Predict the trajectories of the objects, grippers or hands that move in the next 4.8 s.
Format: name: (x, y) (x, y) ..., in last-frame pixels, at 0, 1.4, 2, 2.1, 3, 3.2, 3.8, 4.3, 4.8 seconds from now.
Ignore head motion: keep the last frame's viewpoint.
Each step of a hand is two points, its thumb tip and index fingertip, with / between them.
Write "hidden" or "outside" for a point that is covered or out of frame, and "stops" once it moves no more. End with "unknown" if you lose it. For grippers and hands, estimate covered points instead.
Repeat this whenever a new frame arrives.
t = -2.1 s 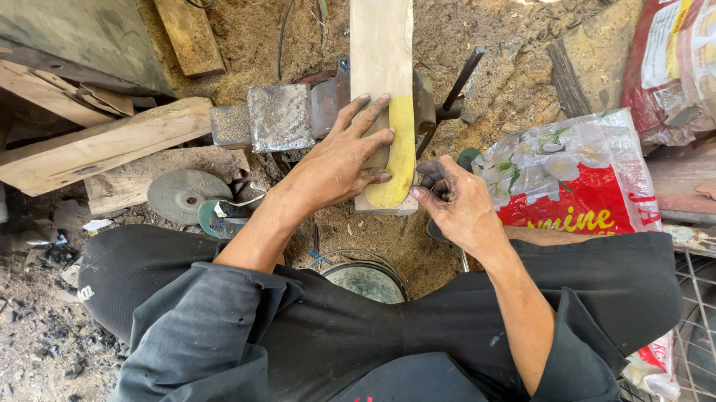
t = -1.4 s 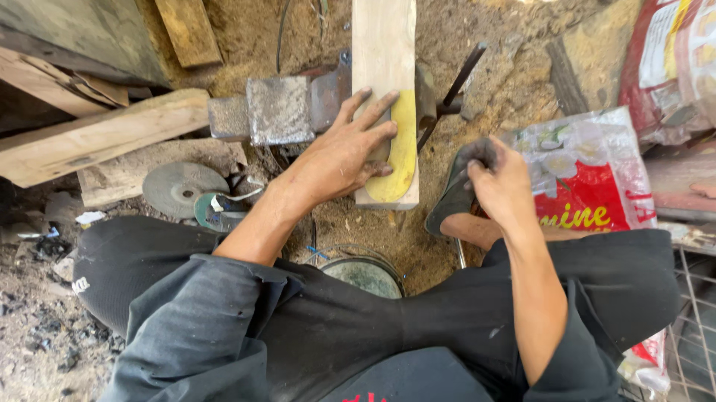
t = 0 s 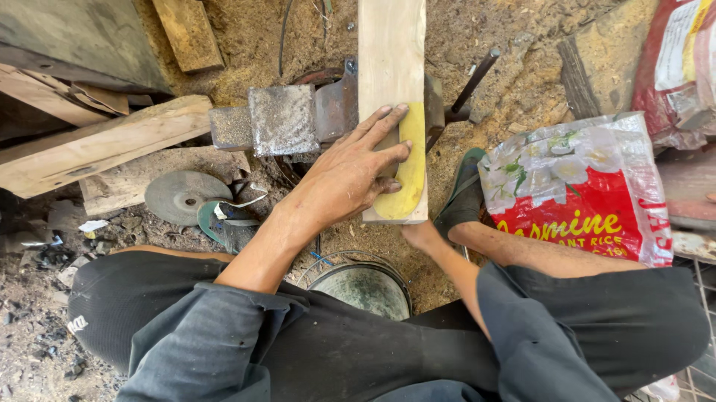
yellow curved handle template: (413, 166) (412, 168) (414, 167) (413, 167) (404, 161) (394, 169) (404, 160) (406, 159) (408, 168)
short yellow pencil: hidden (449, 165) (456, 166) (456, 166) (471, 149) (418, 196) (365, 221) (385, 234) (423, 229)
left hand: (397, 197)/(407, 157) (398, 198)/(408, 157) (401, 194)/(411, 154) (400, 194)/(411, 151) (387, 191)/(399, 150) (376, 194)/(389, 151) (390, 196)/(409, 146) (396, 198)/(415, 142) (395, 200)/(412, 146)
right hand: (396, 223)/(396, 202) (432, 174)/(439, 167) (436, 174)/(433, 153) (435, 173)/(432, 154) (461, 157)/(466, 150) (406, 205)/(411, 196) (365, 224)/(363, 210) (383, 237)/(379, 224) (416, 229)/(417, 218)

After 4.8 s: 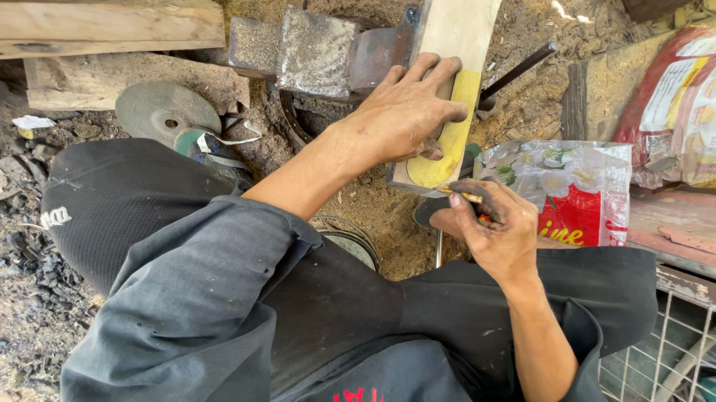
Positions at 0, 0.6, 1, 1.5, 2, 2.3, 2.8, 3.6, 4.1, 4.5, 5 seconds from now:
yellow curved handle template: (453, 136) (453, 135) (454, 134) (450, 134) (437, 165) (437, 165) (438, 161) (453, 150) (419, 160) (453, 119) (452, 114)
short yellow pencil: (463, 195) (480, 179) (487, 163) (516, 139) (440, 140) (441, 133) (447, 134) (532, 54) (445, 86) (469, 50) (515, 60)
left hand: (429, 165)/(464, 115) (428, 168)/(459, 117) (428, 168)/(458, 118) (417, 172)/(451, 123) (408, 182)/(464, 81) (410, 182)/(466, 84) (410, 183)/(468, 85) (421, 160)/(464, 127) (415, 177)/(438, 159) (418, 175)/(438, 153) (432, 183)/(457, 133)
right hand: (457, 195)/(460, 184) (474, 179)/(475, 171) (480, 161)/(481, 155) (505, 144)/(506, 131) (434, 151)/(435, 139) (434, 142)/(436, 128) (445, 144)/(448, 128) (524, 63)/(522, 51) (447, 97)/(445, 78) (467, 57)/(469, 48) (509, 66)/(513, 59)

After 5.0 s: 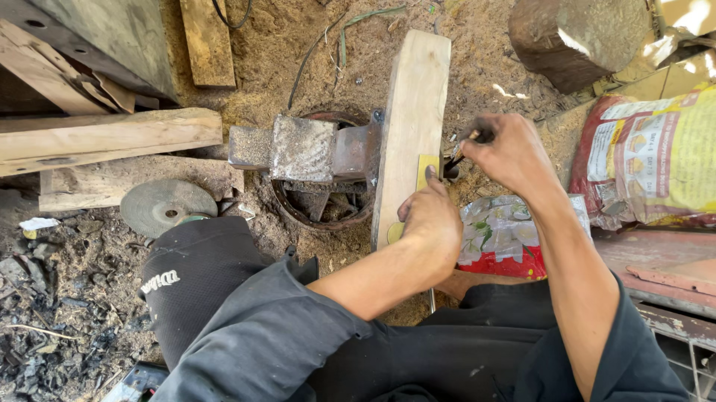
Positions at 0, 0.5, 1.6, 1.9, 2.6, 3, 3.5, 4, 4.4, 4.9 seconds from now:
yellow curved handle template: (424, 183) (409, 173) (396, 154) (393, 155) (388, 163) (388, 162) (389, 164) (393, 163) stops
short yellow pencil: (468, 138) (478, 166) hidden hidden (446, 198) (435, 199) (433, 200) hidden hidden hidden
left hand: (415, 243)/(431, 198) (398, 229)/(414, 184) (396, 138)/(395, 135) (385, 145)/(378, 132) (386, 150)/(380, 135) (386, 149)/(379, 134) (387, 153)/(377, 130) (393, 152)/(379, 128) (392, 154)/(377, 128) (389, 160)/(377, 131)
right hand: (464, 144)/(467, 138) (473, 170)/(475, 166) (386, 209)/(402, 179) (383, 223)/(391, 205) (417, 198)/(424, 177) (396, 211)/(416, 172) stops

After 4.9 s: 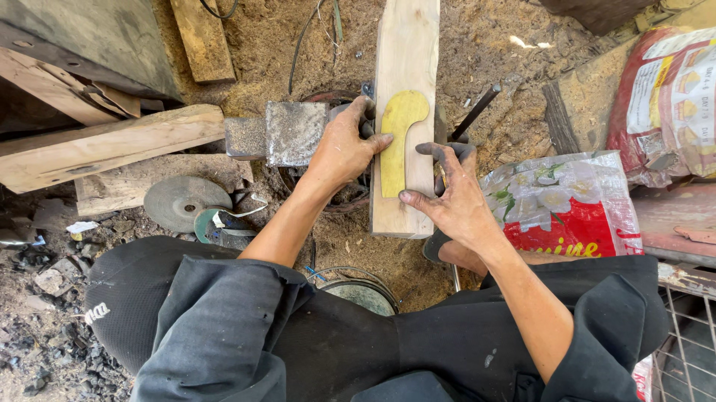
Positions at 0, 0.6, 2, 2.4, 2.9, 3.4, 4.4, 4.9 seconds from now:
short yellow pencil: hidden (446, 179) (443, 175) (441, 174) (440, 175) (439, 176) (462, 135) (459, 139)
left hand: (389, 139)/(375, 108) (392, 138)/(373, 107) (393, 133)/(366, 102) (393, 133)/(367, 102) (390, 135)/(365, 103) (388, 138)/(403, 111) (399, 146)/(412, 125) (398, 146)/(410, 124)
right hand: (400, 198)/(420, 146) (406, 194)/(424, 147) (405, 191)/(424, 149) (405, 192)/(423, 149) (403, 192)/(421, 149) (401, 192)/(417, 149) (438, 138)/(441, 109) (440, 139)/(444, 107)

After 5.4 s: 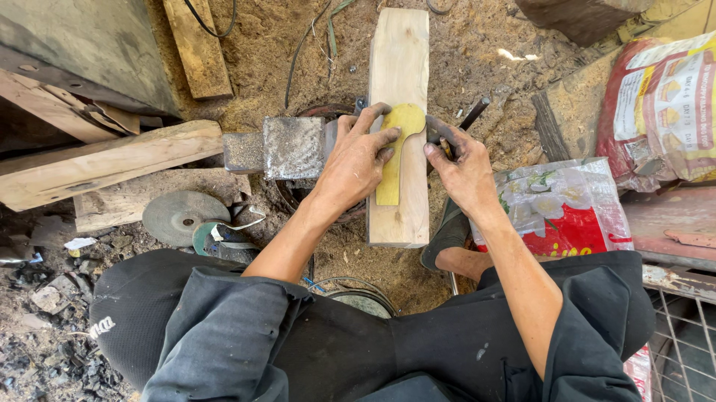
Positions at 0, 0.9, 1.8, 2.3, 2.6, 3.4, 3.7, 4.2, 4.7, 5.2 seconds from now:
short yellow pencil: hidden hidden hidden (487, 93) (437, 78) (451, 105) (448, 126) (432, 140) (424, 180) (413, 208)
left hand: (389, 156)/(400, 135) (390, 156)/(400, 134) (390, 155)/(402, 135) (387, 164)/(396, 142) (375, 169)/(398, 143) (388, 159)/(401, 146) (389, 163)/(403, 147) (383, 165)/(403, 151) (387, 166)/(403, 151) (381, 166)/(403, 152)
right hand: (427, 147)/(430, 117) (427, 148)/(430, 117) (427, 149)/(430, 126) (466, 92)/(460, 87) (433, 82)/(432, 79) (442, 110)/(443, 105) (442, 130)/(438, 126) (429, 139)/(429, 133) (423, 181)/(420, 177) (412, 209)/(411, 202)

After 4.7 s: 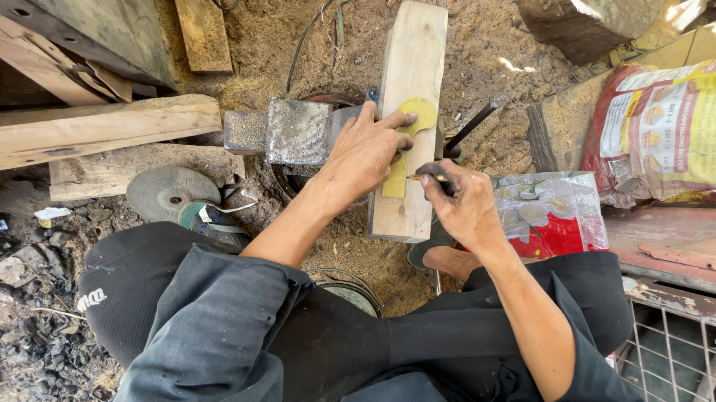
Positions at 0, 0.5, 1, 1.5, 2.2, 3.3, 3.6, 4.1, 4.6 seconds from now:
yellow curved handle template: (405, 145) (403, 146) (409, 145) (439, 165) (436, 173) (421, 126) (381, 104) (382, 85) (359, 61)
short yellow pencil: (428, 176) (417, 202) (447, 181) (407, 162) (408, 141) hidden hidden hidden hidden
pale rectangular wood block: (411, 121) (411, 121) (411, 121) (411, 121) (411, 121) (411, 121) (425, 126) (427, 162) (441, 162)
left hand: (392, 159)/(410, 145) (386, 158)/(410, 146) (398, 154)/(410, 148) (485, 191)/(479, 165) (482, 202)/(483, 182) (414, 166)/(423, 135) (384, 130)/(368, 92) (393, 99)/(372, 58) (357, 49)/(356, 30)
right hand: (428, 177)/(425, 172) (416, 204)/(415, 196) (437, 180)/(445, 168) (406, 173)/(400, 149) (409, 157)/(400, 137) (480, 126)/(467, 119) (424, 167)/(434, 154) (427, 207)/(433, 195) (447, 192)/(428, 189)

